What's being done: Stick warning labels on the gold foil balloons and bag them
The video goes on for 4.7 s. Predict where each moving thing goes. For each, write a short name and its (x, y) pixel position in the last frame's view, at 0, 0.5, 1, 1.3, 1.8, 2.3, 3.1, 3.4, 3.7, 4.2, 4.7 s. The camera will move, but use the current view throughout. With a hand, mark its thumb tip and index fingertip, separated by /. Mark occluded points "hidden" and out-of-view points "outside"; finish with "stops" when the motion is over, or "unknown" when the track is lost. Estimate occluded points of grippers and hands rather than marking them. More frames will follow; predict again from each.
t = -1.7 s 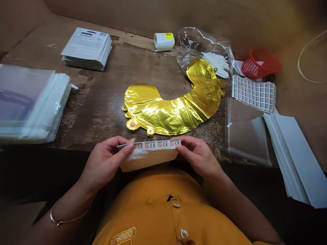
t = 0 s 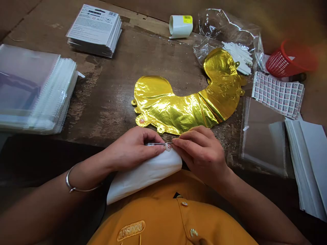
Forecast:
white warning label backing sheet: (147, 172) (145, 171) (145, 172) (145, 172) (146, 171) (141, 171) (140, 148) stops
left hand: (167, 148)/(167, 152) (166, 148)/(165, 152) (166, 149)/(165, 152) (168, 148)/(165, 153) (164, 149)/(162, 152) (162, 148)/(160, 152) (138, 137)/(141, 141) (139, 136)/(143, 139) stops
right hand: (176, 145)/(171, 145) (176, 143)/(173, 138) (173, 145)/(171, 141) (176, 149)/(170, 148) (183, 140)/(183, 140) (169, 144)/(166, 145) (163, 109)/(164, 112) (158, 107)/(159, 111) (152, 110)/(153, 114) (152, 112)/(151, 115) (152, 115)/(149, 113)

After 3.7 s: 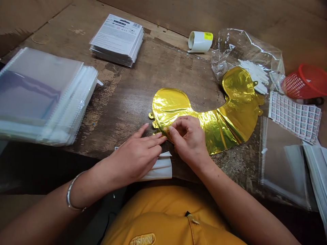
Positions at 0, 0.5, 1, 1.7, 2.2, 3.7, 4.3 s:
white warning label backing sheet: (159, 167) (159, 167) (160, 168) (151, 171) (160, 169) (176, 178) (159, 183)
curved gold foil balloon: (213, 129) (213, 129) (213, 129) (213, 130) (222, 129) (212, 129) (212, 129)
left hand: (156, 154)/(159, 156) (156, 155)/(158, 158) (157, 153)/(159, 157) (148, 156)/(148, 157) (159, 152)/(158, 153) (175, 163)/(172, 166) (173, 170)/(168, 171)
right hand: (172, 127)/(173, 131) (170, 128)/(170, 131) (172, 132)/(168, 129) (172, 136)/(169, 138) (176, 119)/(184, 132) (195, 165)/(192, 145) (186, 165)/(182, 153)

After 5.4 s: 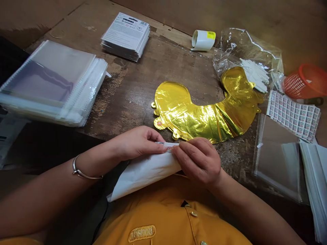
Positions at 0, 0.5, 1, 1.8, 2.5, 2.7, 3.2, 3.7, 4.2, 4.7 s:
white warning label backing sheet: (147, 170) (159, 150) (159, 151) (159, 150) (158, 150) (159, 150) (158, 151) (156, 153) (154, 155) (156, 156)
curved gold foil balloon: (209, 121) (209, 121) (209, 121) (209, 121) (214, 120) (214, 118) (214, 118) (216, 116) (212, 116) (199, 125)
left hand: (170, 150)/(164, 152) (155, 137)/(156, 140) (155, 138)/(156, 138) (155, 137)/(158, 137) (152, 133)/(151, 136) (157, 130)/(157, 132) (161, 131)/(160, 133) (160, 135)/(162, 137) (159, 137)/(161, 139) (158, 137)/(159, 141)
right hand: (177, 155)/(172, 154) (181, 114)/(181, 116) (170, 116)/(171, 122) (176, 114)/(179, 107) (170, 117)/(177, 125) (175, 106)/(185, 120) (170, 113)/(180, 119) (176, 104)/(185, 115) (192, 108)/(189, 110) (276, 87)/(274, 85)

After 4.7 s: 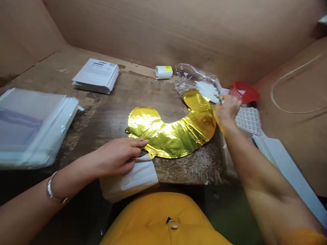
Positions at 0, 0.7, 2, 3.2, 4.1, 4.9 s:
left hand: (133, 159)/(136, 162) (133, 170)/(133, 170) (137, 167)/(137, 173) (134, 166)/(128, 175) (139, 167)/(140, 168) (138, 165)/(135, 170)
right hand: (218, 101)/(217, 99) (149, 162)/(155, 168) (142, 167)/(138, 162) (143, 165)/(146, 168) (146, 164)/(147, 163) (148, 171)/(139, 171)

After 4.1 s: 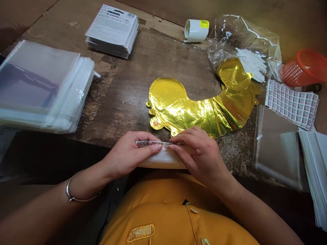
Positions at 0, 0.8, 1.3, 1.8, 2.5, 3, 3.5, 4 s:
white warning label backing sheet: (162, 157) (153, 161) (152, 162) (150, 164) (163, 152) (157, 153) stops
left hand: (164, 147)/(163, 148) (164, 145)/(158, 149) (163, 143)/(158, 148) (162, 142)/(158, 147) (154, 142)/(157, 142) (153, 138)/(155, 138) stops
right hand: (172, 145)/(171, 144) (175, 153)/(164, 151) (171, 146)/(165, 138) (172, 148)/(163, 144) (186, 115)/(185, 118) (167, 115)/(167, 122) (167, 116)/(166, 122) (166, 115)/(167, 116)

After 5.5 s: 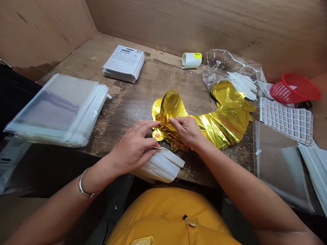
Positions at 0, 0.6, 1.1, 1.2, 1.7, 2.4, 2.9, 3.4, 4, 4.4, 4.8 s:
white warning label backing sheet: (160, 165) (158, 169) (160, 167) (160, 169) (169, 171) (166, 171) (163, 172) (160, 170) (163, 168) stops
curved gold foil balloon: (207, 129) (208, 130) (193, 133) (192, 133) (203, 131) stops
left hand: (156, 148)/(158, 148) (165, 149)/(163, 150) (163, 148)/(165, 151) (163, 148)/(165, 150) (169, 159)/(166, 159) (167, 162)/(166, 163) (166, 160)/(162, 164) (164, 155)/(163, 163) (157, 151)/(159, 153) stops
right hand: (168, 119)/(178, 132) (180, 146)/(175, 135) (253, 106)/(253, 107) (257, 107)/(257, 106) (181, 162)/(180, 165) (171, 158)/(170, 159) (173, 163)/(168, 161) (174, 164)/(171, 166) (169, 130)/(170, 134) (167, 130)/(168, 135) (165, 131)/(166, 136)

